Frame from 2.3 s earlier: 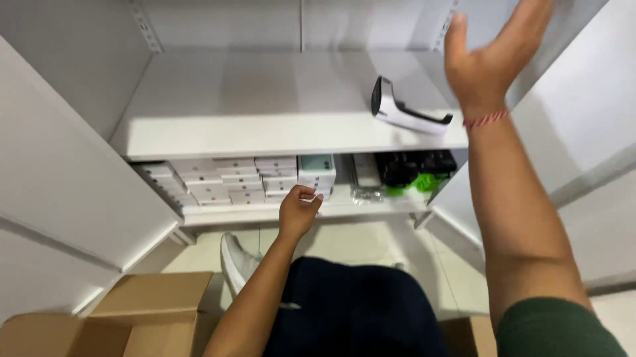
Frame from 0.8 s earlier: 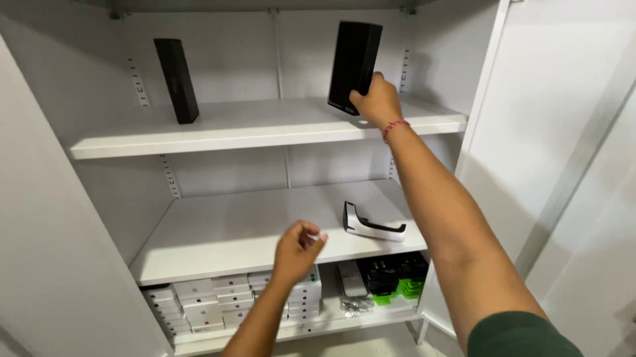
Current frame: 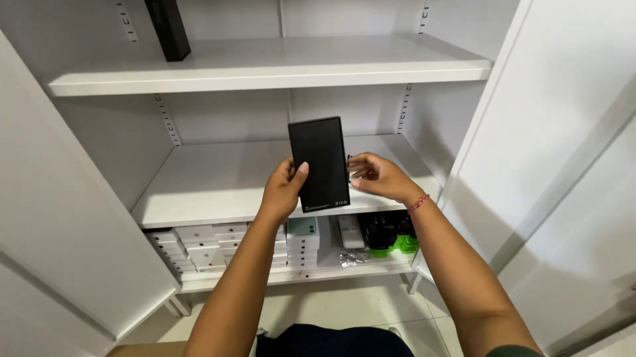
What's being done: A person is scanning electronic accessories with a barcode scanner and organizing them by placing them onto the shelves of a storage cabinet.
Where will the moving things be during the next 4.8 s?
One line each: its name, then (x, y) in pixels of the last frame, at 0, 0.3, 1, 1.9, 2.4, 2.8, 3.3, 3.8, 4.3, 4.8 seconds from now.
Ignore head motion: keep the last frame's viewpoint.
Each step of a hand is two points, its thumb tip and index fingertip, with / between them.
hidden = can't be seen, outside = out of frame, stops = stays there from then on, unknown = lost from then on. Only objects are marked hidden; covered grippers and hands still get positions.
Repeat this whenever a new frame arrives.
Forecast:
white and black barcode scanner: (368, 177) (367, 176) (364, 207) (349, 260) (345, 224) (349, 196) (359, 176) (361, 179) (368, 184) (368, 184)
black phone box: (319, 165) (314, 175) (301, 182) (293, 180) (293, 183) (291, 184) (288, 184) (292, 192) (332, 244) (332, 232)
left hand: (307, 162)/(307, 155) (302, 175)/(302, 168) (290, 186)/(287, 179) (283, 187)/(279, 179) (284, 187)/(281, 180) (280, 190)/(277, 182) (277, 191)/(274, 183) (281, 201)/(279, 191) (309, 255)/(313, 239) (311, 252)/(303, 235)
right hand: (351, 182)/(347, 162) (356, 198)/(369, 167) (360, 215)/(362, 224) (342, 270)/(349, 284) (334, 239)/(344, 250) (338, 218)/(350, 211) (354, 191)/(366, 173) (356, 194)/(365, 173) (370, 223)/(378, 220) (340, 237)/(340, 237)

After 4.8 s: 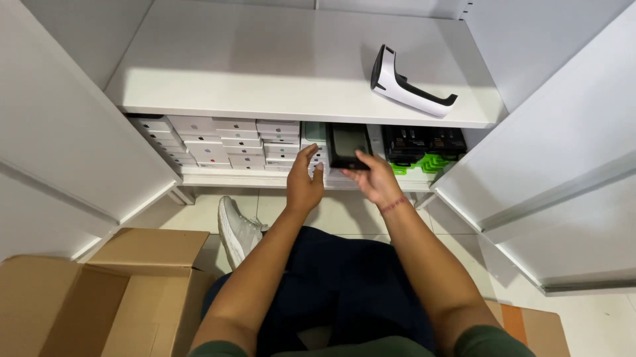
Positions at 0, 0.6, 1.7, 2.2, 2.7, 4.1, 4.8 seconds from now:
white and black barcode scanner: (404, 90) (404, 90) (414, 78) (419, 84) (412, 81) (463, 122) (463, 122)
black phone box: (349, 145) (324, 133) (332, 138) stops
black phone box: hidden hidden hidden hidden hidden outside (240, 89)
right hand: (357, 151)/(356, 151) (328, 129)/(342, 127) (408, 91)/(436, 67) (418, 109)/(446, 88) (392, 98)/(422, 64) outside (269, 111)/(258, 59)

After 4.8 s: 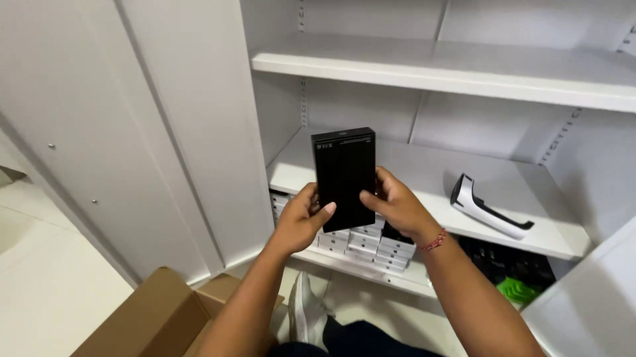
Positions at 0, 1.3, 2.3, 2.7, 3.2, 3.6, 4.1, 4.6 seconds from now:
white and black barcode scanner: (484, 211) (430, 233) (424, 270) (372, 291) (375, 313) (372, 287) (439, 211) (470, 194)
black phone box: (345, 179) (359, 282) (341, 258) (329, 251) (318, 235) (320, 244) (319, 250) (329, 254)
left hand: (335, 204)/(335, 187) (336, 273)/(341, 256) (334, 258)/(326, 244) (322, 247)/(316, 236) (308, 234)/(303, 221) (312, 242)/(307, 226) (308, 246)/(305, 235) (319, 249)/(316, 239)
right hand: (363, 191)/(362, 164) (402, 263)/(417, 245) (397, 284)/(410, 275) (362, 323)/(369, 298) (368, 344)/(376, 332) (362, 318)/(368, 305) (422, 234)/(447, 220) (454, 208)/(478, 197)

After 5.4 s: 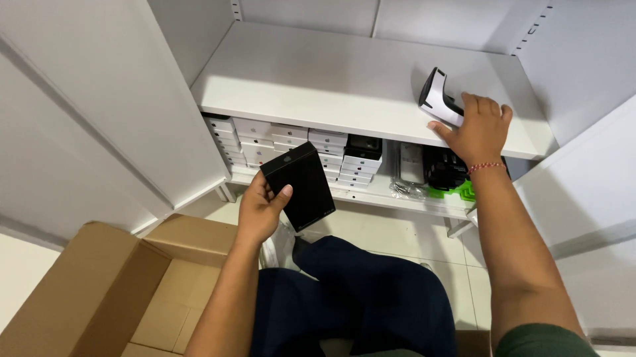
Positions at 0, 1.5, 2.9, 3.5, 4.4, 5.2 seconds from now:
white and black barcode scanner: (442, 102) (458, 110) hidden hidden hidden hidden
black phone box: (299, 186) (372, 142) (364, 140) hidden hidden hidden
empty cardboard box: (144, 296) (144, 296) (123, 328) outside outside outside
cardboard box full of accessories: (472, 344) (472, 344) (472, 344) (472, 344) (472, 344) outside
left hand: (291, 186)/(284, 169) (382, 168)/(360, 144) (219, 332)/(211, 318) outside outside unknown
right hand: (431, 126)/(462, 99) (392, 137)/(389, 143) (354, 245)/(355, 238) (215, 328)/(189, 308) outside/(162, 350) outside

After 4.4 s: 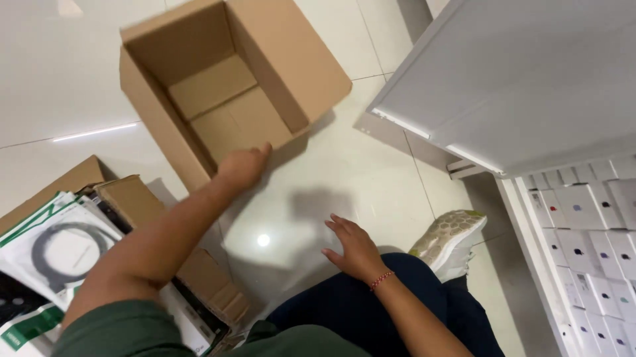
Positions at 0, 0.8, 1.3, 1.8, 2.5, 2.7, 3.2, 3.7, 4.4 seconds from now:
empty cardboard box: (221, 91) (178, 119) stops
cardboard box full of accessories: (89, 273) (67, 325) (87, 312) (59, 330) (185, 245) (216, 226) (223, 224) (236, 215) (240, 217)
right hand: (324, 249)/(326, 222) (239, 318)/(209, 298) (229, 309)/(219, 294) (233, 295)/(221, 290) (310, 277)/(305, 273) (328, 270)/(330, 262) (346, 263)/(345, 249) (350, 270)/(346, 257) (344, 268)/(344, 255)

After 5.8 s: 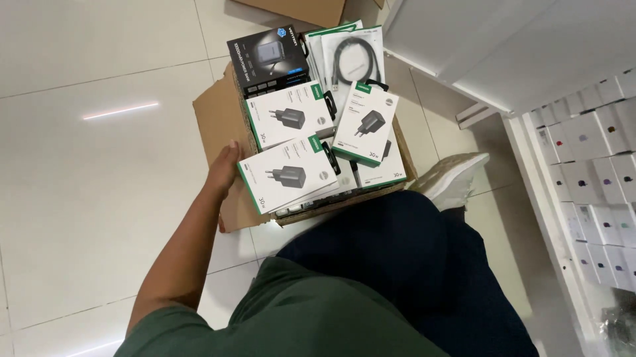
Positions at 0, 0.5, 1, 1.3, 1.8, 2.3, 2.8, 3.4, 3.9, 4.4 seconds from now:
white and black barcode scanner: hidden (551, 204) (363, 163) (382, 158) (379, 146) (394, 172) (426, 187) (475, 188) (433, 194) (424, 201)
white and green charger boxes: (288, 174) (300, 172) (307, 169) (289, 154) (323, 165) (329, 154) (361, 156) (425, 174) (398, 181) (405, 156)
left hand: (236, 139)/(240, 146) (310, 195)/(292, 137) (304, 206)/(303, 143) (292, 175)/(296, 128) (313, 162)/(316, 131) (307, 138)/(322, 125) (329, 152)/(329, 123) (385, 189)/(368, 119) (388, 188)/(380, 148) (410, 231)/(377, 152)

